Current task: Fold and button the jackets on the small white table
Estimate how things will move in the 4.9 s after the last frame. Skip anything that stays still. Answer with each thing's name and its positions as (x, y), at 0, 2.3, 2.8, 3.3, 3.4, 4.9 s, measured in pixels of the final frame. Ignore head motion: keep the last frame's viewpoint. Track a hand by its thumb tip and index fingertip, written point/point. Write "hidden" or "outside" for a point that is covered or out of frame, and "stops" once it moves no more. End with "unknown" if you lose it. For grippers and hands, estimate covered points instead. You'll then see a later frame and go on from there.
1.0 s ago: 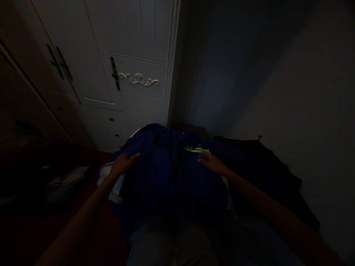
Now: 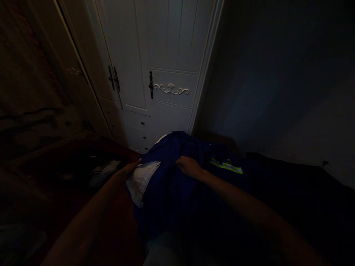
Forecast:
blue work jacket with reflective stripes: (186, 191) hidden (214, 198) (212, 203) (217, 200) (215, 197)

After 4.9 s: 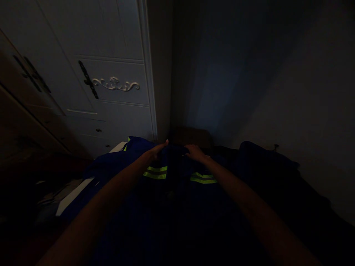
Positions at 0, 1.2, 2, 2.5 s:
blue work jacket with reflective stripes: (177, 211) (178, 207) (172, 214) (170, 224)
left hand: (172, 142)/(169, 150) (174, 145)/(172, 140) (161, 216)/(164, 204) (160, 231)/(164, 217)
right hand: (187, 154)/(184, 149) (187, 151)/(189, 147) (179, 176)/(176, 163) (160, 182)/(160, 175)

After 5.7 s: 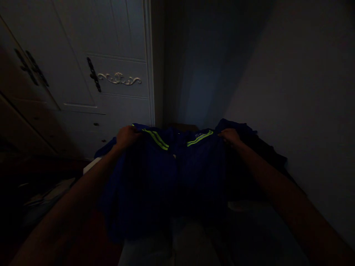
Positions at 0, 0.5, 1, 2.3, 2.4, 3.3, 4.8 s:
blue work jacket with reflective stripes: (176, 176) (176, 176) (174, 172) (176, 171) (176, 171) (178, 178) (176, 185)
left hand: (142, 135)/(138, 135) (163, 147)/(164, 145) (173, 143)/(170, 144) unknown
right hand: (217, 136)/(218, 137) (189, 146)/(189, 144) (178, 140)/(179, 140) (179, 219)/(178, 216) (180, 215)/(178, 213) (197, 249)/(191, 247) (192, 243)/(195, 253)

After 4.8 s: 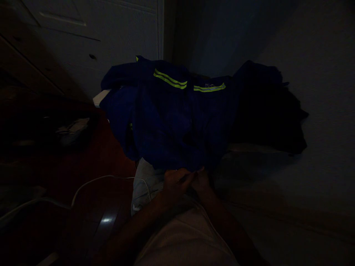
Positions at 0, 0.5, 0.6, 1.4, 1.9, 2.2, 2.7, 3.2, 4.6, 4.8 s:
blue work jacket with reflective stripes: (183, 122) (183, 124) (182, 124) (184, 115) (185, 114) (187, 110) (187, 110) (188, 107) (185, 109) (185, 110)
left hand: (194, 172)/(195, 177) (191, 175)/(187, 183) (189, 174)/(185, 181) (179, 80)/(182, 79) (184, 81)/(192, 69) (186, 80)/(188, 81) (186, 81)/(190, 78) (184, 81)/(186, 81) (185, 76)/(187, 77) (186, 76)/(187, 77)
right hand: (191, 163)/(191, 168) (192, 167)/(193, 176) (191, 168)/(190, 177) (194, 81)/(192, 75) (192, 83)/(187, 79) (195, 76)/(192, 77) (190, 77)/(189, 78) (200, 61)/(198, 64) (184, 78)/(187, 78) (183, 79)/(188, 76)

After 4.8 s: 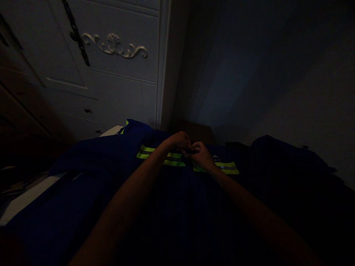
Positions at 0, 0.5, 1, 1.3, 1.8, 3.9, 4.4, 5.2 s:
blue work jacket with reflective stripes: (187, 207) (186, 207) (186, 208) (185, 204) (185, 203) (185, 212) (189, 209) (194, 249)
left hand: (188, 148)/(189, 148) (188, 150)/(188, 150) (189, 150)/(188, 149) (190, 142)/(189, 143) (183, 143)/(177, 146) (194, 165)/(193, 152) (193, 163)/(193, 150) (188, 246)/(187, 237)
right hand: (185, 155)/(191, 148) (182, 155)/(185, 151) (184, 155)/(186, 151) (189, 149)/(189, 144) (201, 157)/(192, 150) (290, 160)/(287, 156) unknown

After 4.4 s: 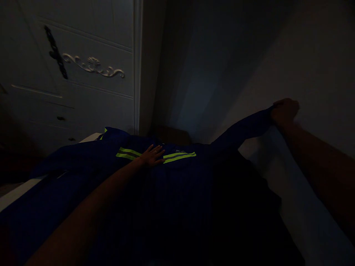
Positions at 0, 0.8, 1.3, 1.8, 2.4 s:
blue work jacket with reflective stripes: (160, 196) (154, 210) (152, 212) (151, 212) (151, 218)
left hand: (164, 161)/(165, 151) (150, 208)/(152, 206) outside/(144, 252) outside/(146, 247) outside

